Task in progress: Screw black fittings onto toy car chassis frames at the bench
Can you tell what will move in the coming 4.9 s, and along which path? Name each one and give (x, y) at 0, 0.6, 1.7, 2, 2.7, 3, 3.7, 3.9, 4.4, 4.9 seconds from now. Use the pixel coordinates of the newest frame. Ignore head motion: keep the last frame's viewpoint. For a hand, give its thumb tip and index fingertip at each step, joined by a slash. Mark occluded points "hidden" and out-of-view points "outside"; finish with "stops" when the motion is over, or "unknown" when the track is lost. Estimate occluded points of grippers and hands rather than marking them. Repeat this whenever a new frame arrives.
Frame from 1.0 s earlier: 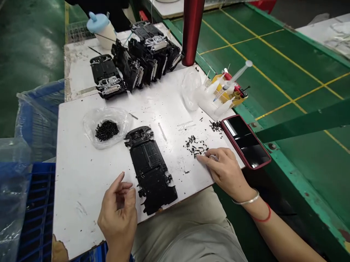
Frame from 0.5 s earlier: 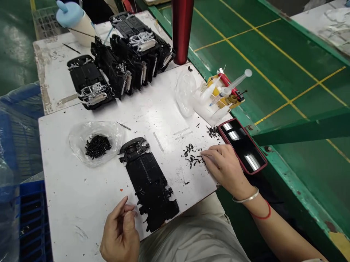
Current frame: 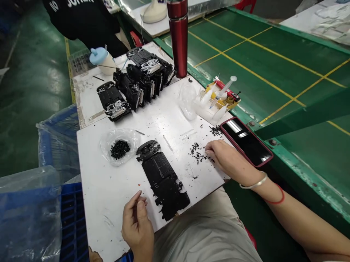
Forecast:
black toy car chassis: (162, 179) (162, 179) (160, 173) (162, 175) (166, 181) (165, 182) (164, 185) (164, 185) (164, 186) (164, 190)
left hand: (140, 201)/(138, 193) (183, 254)/(192, 250) (175, 218)/(180, 214) (177, 205)/(182, 202) (182, 206)/(186, 204) (183, 205)/(187, 205) (181, 208)/(186, 205) (180, 209)/(184, 207) (182, 210)/(187, 208) (181, 209)/(183, 209)
right hand: (207, 151)/(207, 155) (197, 257)/(188, 249) (188, 209)/(186, 206) (193, 213)/(189, 212) (198, 216)/(195, 214) (197, 215)/(195, 212) (195, 215)/(194, 214) stops

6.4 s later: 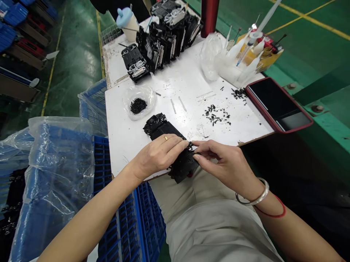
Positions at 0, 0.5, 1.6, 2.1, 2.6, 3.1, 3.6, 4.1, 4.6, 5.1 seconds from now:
black toy car chassis: (171, 144) (173, 145) (174, 151) (166, 158) (150, 161) (145, 160) (143, 161) (139, 163) (133, 169) (131, 173)
left hand: (182, 148)/(190, 145) (182, 151)/(191, 148) (185, 185)/(169, 161) (162, 190)/(159, 168) (144, 184)/(144, 173) (132, 180)/(136, 168) (128, 178)/(133, 167) (123, 178)/(130, 163) (125, 178)/(128, 160) (125, 178)/(126, 160)
right hand: (198, 155)/(196, 156) (199, 156)/(197, 156) (203, 162)/(204, 160) (171, 131)/(170, 130) (135, 108)/(133, 110) (126, 101)/(125, 101) (123, 105)/(125, 102) (104, 127)/(116, 120) (122, 163)/(122, 166) (119, 170)/(121, 169)

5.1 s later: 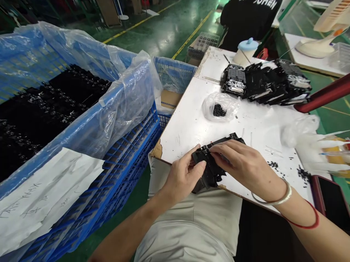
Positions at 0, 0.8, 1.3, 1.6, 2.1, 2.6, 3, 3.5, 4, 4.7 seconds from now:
black toy car chassis: (214, 163) (216, 160) (217, 158) (217, 159) (219, 161) (222, 163) (224, 162) (225, 164) (225, 168) (236, 159)
left hand: (203, 161)/(200, 145) (210, 165)/(206, 146) (210, 167)/(206, 148) (211, 169)/(207, 149) (215, 173)/(209, 152) (217, 175)/(213, 156) (217, 173)/(211, 154) (208, 159)/(208, 162) (208, 167)/(208, 160) (205, 171)/(204, 164)
right hand: (214, 154)/(212, 154) (216, 155)/(215, 159) (219, 157)/(211, 154) (218, 162)/(211, 154) (220, 161)/(212, 157) (223, 163)/(217, 159) (225, 163)/(216, 156) (221, 167)/(216, 163) (219, 171)/(215, 174) (240, 196)/(238, 194)

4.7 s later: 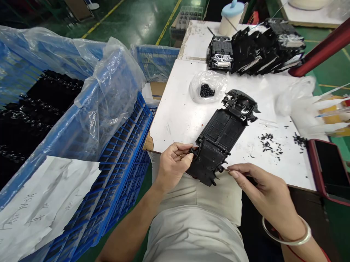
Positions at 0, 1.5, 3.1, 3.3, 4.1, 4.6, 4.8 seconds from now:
black toy car chassis: (223, 136) (172, 132) (173, 117) stops
black toy car chassis: hidden hidden (271, 93) (258, 129) (234, 148) (225, 156) (227, 158)
clear syringe with blue tip: (336, 111) (336, 111) (336, 111) (336, 111) (326, 104) (323, 97) (327, 95)
left hand: (194, 154)/(192, 147) (166, 158)/(158, 138) unknown
right hand: (231, 172)/(229, 170) (180, 160)/(179, 153) (304, 78)/(255, 87) (286, 126)/(245, 127) outside outside/(340, 103) outside/(347, 101)

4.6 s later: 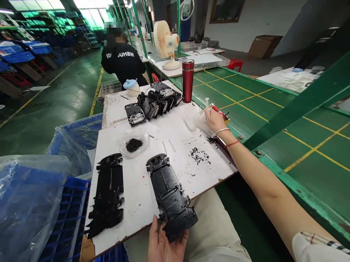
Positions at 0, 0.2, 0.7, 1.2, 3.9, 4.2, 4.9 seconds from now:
black toy car chassis: (170, 196) (170, 199) (168, 198) (168, 187) hidden (164, 181) (171, 180)
clear syringe with blue tip: (207, 107) (207, 106) (216, 117) (223, 242) (189, 217) (190, 210) (208, 196)
left hand: (160, 215)/(168, 213) (159, 216)/(174, 210) (155, 214)/(178, 200) (153, 200)/(182, 188) unknown
right hand: (204, 110)/(204, 116) (205, 109)/(205, 115) (212, 121)/(212, 111) outside/(204, 254) (193, 253)/(187, 253) (196, 229)/(188, 238) unknown

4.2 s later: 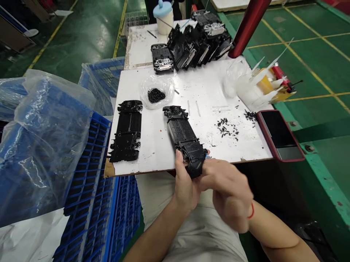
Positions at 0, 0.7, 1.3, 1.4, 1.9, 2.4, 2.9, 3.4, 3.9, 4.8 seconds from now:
black toy car chassis: (184, 139) (193, 140) (198, 137) (198, 137) (197, 136) (197, 135) (196, 136) (195, 137) (189, 143) (185, 143)
clear syringe with blue tip: (219, 175) (243, 169) (264, 164) (259, 163) (253, 162) (249, 161) (249, 155) (260, 163) outside (291, 70)
left hand: (178, 150)/(203, 149) (186, 147)/(202, 145) (193, 143)/(208, 140) (193, 142)/(208, 140) (193, 143)/(209, 139) (194, 143)/(209, 139) (194, 143)/(207, 138) (193, 143)/(207, 140) (199, 164)/(181, 146) (184, 168)/(171, 152)

